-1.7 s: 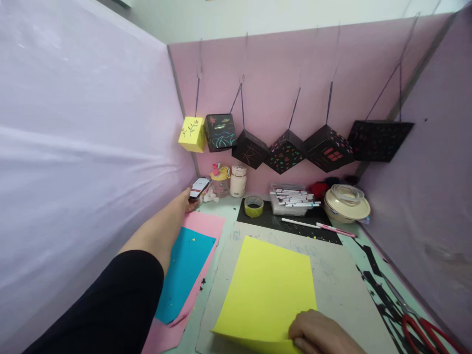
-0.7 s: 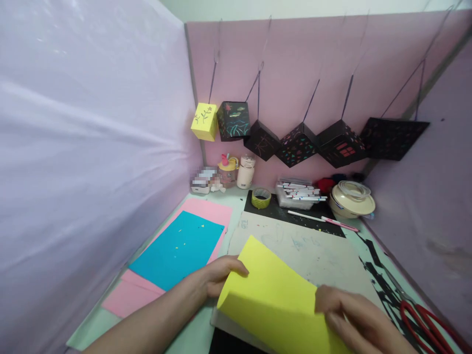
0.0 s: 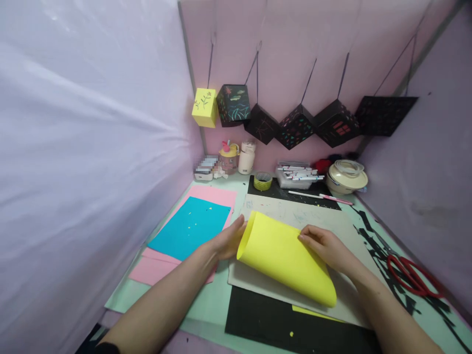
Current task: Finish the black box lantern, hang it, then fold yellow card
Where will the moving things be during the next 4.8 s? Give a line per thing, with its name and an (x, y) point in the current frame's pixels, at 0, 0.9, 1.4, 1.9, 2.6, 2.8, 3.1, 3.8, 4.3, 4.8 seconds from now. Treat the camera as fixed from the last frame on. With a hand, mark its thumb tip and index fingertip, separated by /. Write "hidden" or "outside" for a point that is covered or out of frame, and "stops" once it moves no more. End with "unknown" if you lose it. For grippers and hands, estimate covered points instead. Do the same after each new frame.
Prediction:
yellow card sheet: (284, 256) (277, 238) (275, 239) (275, 237) (275, 237) (274, 238) (277, 238) (277, 237) (277, 236) (290, 238)
left hand: (247, 217)/(268, 226) (254, 221)/(257, 219) (254, 221)/(254, 220) (254, 222)/(254, 219) (254, 222)/(254, 219) (253, 221)/(253, 219) (254, 222)/(253, 220) (255, 220)/(252, 217) (255, 221)/(253, 219) (257, 229)/(261, 228)
right hand: (300, 236)/(302, 243) (307, 228)/(300, 212) (303, 226)/(298, 224) (303, 226)/(298, 222) (304, 227)/(298, 222) (304, 227)/(298, 222) (310, 226)/(307, 222) (314, 223)/(307, 221) (313, 223)/(311, 227) (328, 231)/(324, 231)

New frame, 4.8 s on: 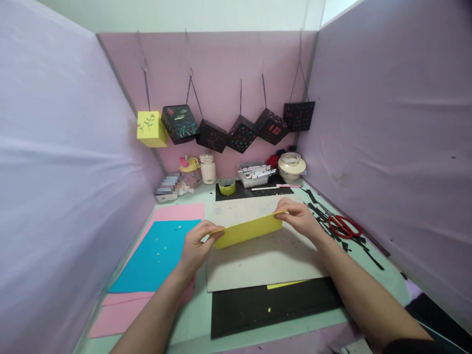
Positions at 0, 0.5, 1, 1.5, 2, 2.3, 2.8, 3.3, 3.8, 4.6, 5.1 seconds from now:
yellow card sheet: (249, 230) (252, 230) (256, 238) (255, 234) (255, 230) (247, 227) (255, 230) (248, 236) (252, 236) (253, 238) (255, 231)
left hand: (221, 232)/(224, 230) (229, 247)/(236, 246) (231, 260)/(240, 258) (235, 256)/(240, 253) (232, 251)/(238, 249) (229, 234)/(232, 233) (235, 219)/(238, 220) (228, 220)/(227, 223) (228, 222)/(228, 226) (229, 225)/(229, 229) (230, 222)/(231, 224)
right hand: (275, 215)/(274, 216) (288, 237)/(281, 240) (290, 251)/(283, 253) (290, 245)/(284, 246) (279, 244)/(276, 235) (269, 224)/(266, 231) (264, 216)/(269, 222) (279, 216)/(280, 218) (281, 215)/(282, 218) (283, 214)/(286, 219) (285, 213)/(289, 219)

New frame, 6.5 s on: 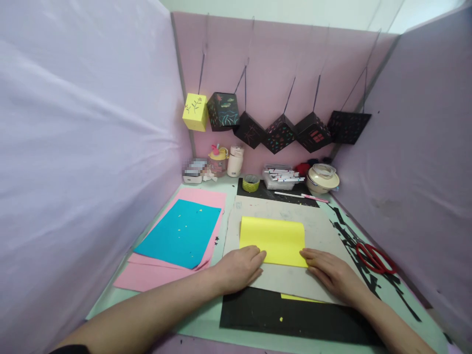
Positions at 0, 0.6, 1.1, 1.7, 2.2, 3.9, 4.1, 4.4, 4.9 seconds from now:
left hand: (262, 270)/(266, 257) (274, 300)/(267, 258) (274, 299)/(268, 256) (275, 299)/(268, 256) (274, 301)/(268, 257) (264, 273)/(267, 261) (263, 273)/(268, 261) (264, 277)/(267, 260) (275, 298)/(267, 254)
right hand: (311, 268)/(304, 264) (311, 269)/(303, 265) (281, 253)/(272, 238) (259, 241)/(253, 221) unknown

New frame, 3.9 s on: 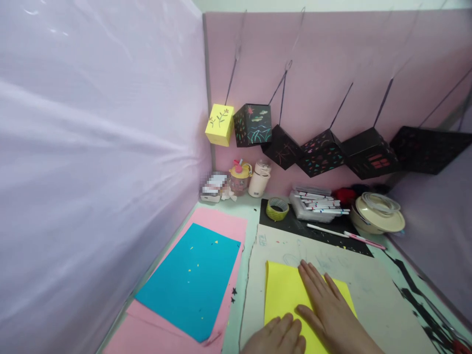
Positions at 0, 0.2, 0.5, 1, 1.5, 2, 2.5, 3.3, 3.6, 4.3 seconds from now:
yellow card sheet: (308, 307) (308, 307) (310, 310) (316, 315) (316, 322) (316, 319) (312, 310) (311, 311) (311, 311) (307, 304)
left hand: outside/(303, 338) outside/(305, 339) outside/(304, 338) outside/(310, 343) stops
right hand: (299, 303)/(298, 267) (302, 298)/(302, 265) (303, 296)/(305, 264) (315, 284)/(324, 259) (321, 289)/(328, 258) (298, 306)/(299, 269) (293, 298)/(299, 264) (298, 302)/(294, 266) (297, 301)/(295, 265) (314, 291)/(326, 265)

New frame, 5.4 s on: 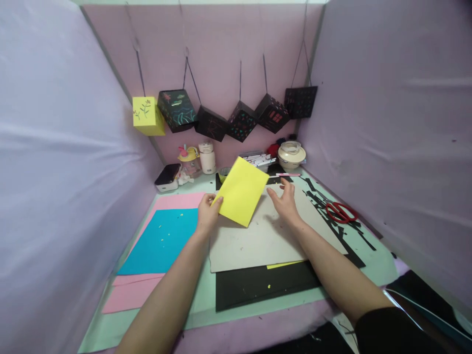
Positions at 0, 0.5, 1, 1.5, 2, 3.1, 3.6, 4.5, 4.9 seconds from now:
yellow card sheet: (242, 191) (241, 198) (230, 191) (231, 184) (238, 177) (230, 187) (232, 185) (231, 190) (230, 192)
left hand: (223, 199)/(219, 200) (233, 206)/(235, 202) (227, 200)/(227, 193) (240, 209)/(238, 200) (235, 202)/(232, 207) (232, 202)/(230, 197) (222, 196)/(224, 201) (217, 192)/(221, 194) (215, 192)/(215, 192)
right hand: (268, 189)/(278, 179) (256, 206)/(254, 206) (258, 204)/(260, 207) (260, 200)/(263, 204) (263, 196)/(266, 201) (261, 201)/(265, 205) stops

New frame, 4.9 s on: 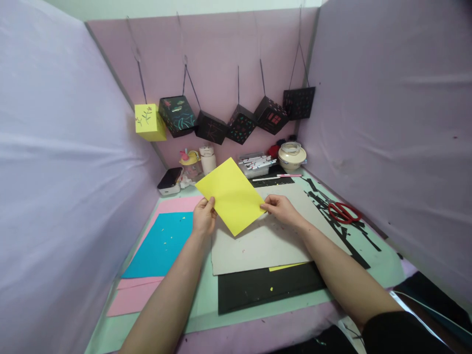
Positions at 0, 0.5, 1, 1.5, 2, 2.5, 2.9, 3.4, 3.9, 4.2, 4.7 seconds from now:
yellow card sheet: (231, 195) (231, 198) (230, 201) (231, 203) (228, 204) (236, 203) (249, 203) (229, 173) (246, 181) (248, 183) (250, 185)
left hand: (216, 195)/(215, 195) (204, 193)/(205, 194) (196, 194)/(198, 195) (195, 194)/(196, 198) (187, 195)/(189, 200) (209, 194)/(216, 193) (229, 219)/(230, 216) (234, 204)/(233, 201) (254, 214)/(250, 211) (253, 215)/(250, 215) (255, 218)/(252, 216)
right hand: (261, 205)/(267, 209) (261, 207)/(266, 211) (260, 209)/(264, 213) (261, 208)/(265, 212) (260, 210)/(264, 213) (266, 206)/(271, 209) (277, 189)/(279, 190) (276, 188)/(273, 185) (252, 210)/(255, 214) (269, 191)/(274, 198) (288, 179)/(290, 186)

